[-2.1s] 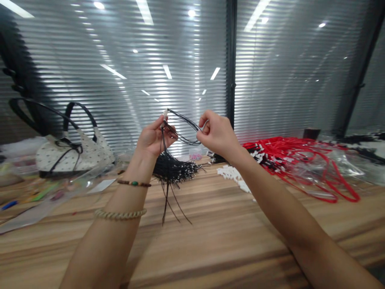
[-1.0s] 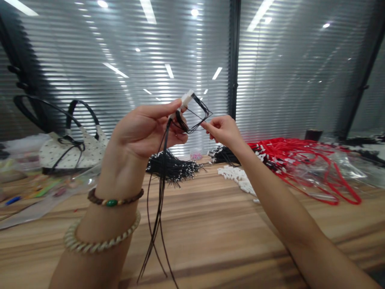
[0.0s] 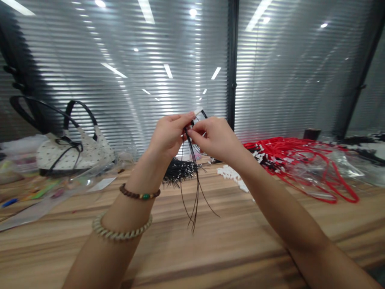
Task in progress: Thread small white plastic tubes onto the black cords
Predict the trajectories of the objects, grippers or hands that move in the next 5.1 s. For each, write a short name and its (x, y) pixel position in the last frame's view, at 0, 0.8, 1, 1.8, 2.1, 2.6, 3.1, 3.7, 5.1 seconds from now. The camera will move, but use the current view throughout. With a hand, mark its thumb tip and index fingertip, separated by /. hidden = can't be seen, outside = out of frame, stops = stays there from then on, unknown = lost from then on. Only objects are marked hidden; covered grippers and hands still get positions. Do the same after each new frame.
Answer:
black cord bundle with white plastic piece: (192, 144) (193, 145) (188, 136) (189, 138) (190, 141) stops
left hand: (198, 112)/(193, 122) (197, 110)/(194, 120) (179, 109)/(177, 115) (178, 114)/(178, 118) (183, 113)/(184, 117) (184, 113)/(185, 118) (184, 114)/(186, 118) (185, 113)/(184, 117) (188, 114)/(185, 118)
right hand: (191, 132)/(195, 146) (193, 134)/(192, 141) (200, 135)/(190, 128) (197, 123)/(194, 129) (201, 127)/(198, 132) (201, 126)/(200, 132) (199, 127)/(200, 136) stops

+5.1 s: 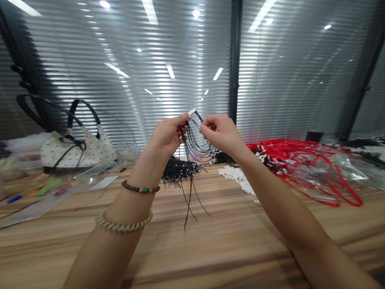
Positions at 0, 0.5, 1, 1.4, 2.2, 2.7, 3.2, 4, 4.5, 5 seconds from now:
black cord bundle with white plastic piece: (194, 141) (196, 143) (198, 145) (195, 144) (194, 127) (191, 124) (193, 121) (197, 117) stops
left hand: (190, 114)/(188, 118) (199, 116)/(194, 122) (201, 120)/(200, 125) (192, 114)/(191, 121) (182, 102)/(180, 110) (180, 99)/(177, 109) (186, 102)/(185, 112) (193, 102)/(193, 113) (193, 106)/(192, 116) (191, 105)/(190, 115)
right hand: (201, 128)/(203, 136) (201, 122)/(202, 128) (202, 124)/(203, 130) (201, 126)/(201, 130) (202, 144)/(203, 155) (197, 146)/(206, 159) (189, 138)/(191, 150) (188, 129)/(189, 139) (186, 128)/(189, 140) (188, 132)/(188, 137)

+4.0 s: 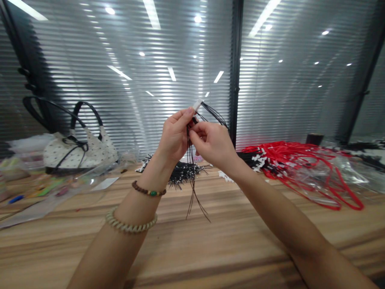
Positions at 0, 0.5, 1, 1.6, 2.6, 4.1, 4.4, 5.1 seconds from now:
black cord bundle with white plastic piece: (199, 120) (199, 120) (198, 120) (198, 121) (200, 123) (189, 127) (188, 129) (195, 132)
left hand: (195, 105)/(195, 116) (195, 109)/(194, 119) (193, 109)/(192, 118) (194, 110)/(191, 122) (197, 110)/(194, 121) (174, 106)/(174, 115) (174, 108)/(172, 116) (187, 105)/(185, 115)
right hand: (190, 131)/(191, 141) (188, 131)/(190, 142) (190, 134)/(189, 140) (183, 138)/(184, 144) (189, 129)/(193, 143) (218, 145)/(215, 152) unknown

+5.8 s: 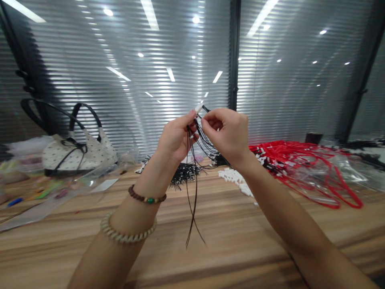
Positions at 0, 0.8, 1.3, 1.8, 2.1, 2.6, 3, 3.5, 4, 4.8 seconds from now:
black cord bundle with white plastic piece: (200, 138) (201, 144) (187, 131) (184, 124) (190, 125) (192, 128) (192, 122) (195, 122) (197, 123) (194, 121)
left hand: (197, 109)/(195, 117) (204, 114)/(200, 123) (176, 105)/(174, 116) (170, 102)/(166, 114) (179, 101)/(173, 113) (180, 103)/(178, 116) (183, 108)/(183, 116) (185, 109)/(187, 115) (187, 104)/(186, 114) (184, 104)/(184, 114)
right hand: (205, 120)/(203, 126) (205, 120)/(204, 128) (201, 131)/(200, 136) (198, 149)/(197, 156) (198, 147)/(198, 154) (201, 150)/(208, 160) (191, 134)/(190, 138) (193, 139)/(192, 142) (195, 137)/(192, 141) (189, 134)/(187, 142)

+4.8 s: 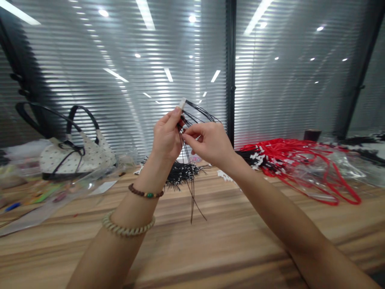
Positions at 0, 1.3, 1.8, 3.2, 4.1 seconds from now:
black cord bundle with white plastic piece: (190, 121) (182, 136) (195, 142) (199, 145) (179, 127)
left hand: (180, 104)/(180, 115) (170, 115)/(166, 125) (190, 113)/(185, 121) (201, 116)/(198, 124) (162, 103)/(158, 112)
right hand: (186, 134)/(184, 142) (244, 83)/(235, 91) (198, 124)/(195, 129) (201, 122)/(200, 128) (186, 151)/(189, 163)

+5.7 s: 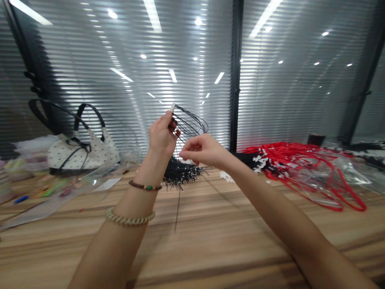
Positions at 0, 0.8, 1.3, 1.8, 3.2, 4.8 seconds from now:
black cord bundle with white plastic piece: (186, 126) (194, 137) (199, 142) (200, 142) (179, 128) (173, 134)
left hand: (173, 107)/(170, 117) (178, 116)/(178, 121) (192, 115)/(190, 122) (196, 114)/(191, 121) (163, 103)/(160, 113) (156, 111)/(157, 120)
right hand: (180, 157)/(184, 160) (208, 118)/(205, 125) (203, 126)/(201, 133) (203, 127)/(203, 133) (187, 149)/(192, 163) (187, 163)/(182, 157)

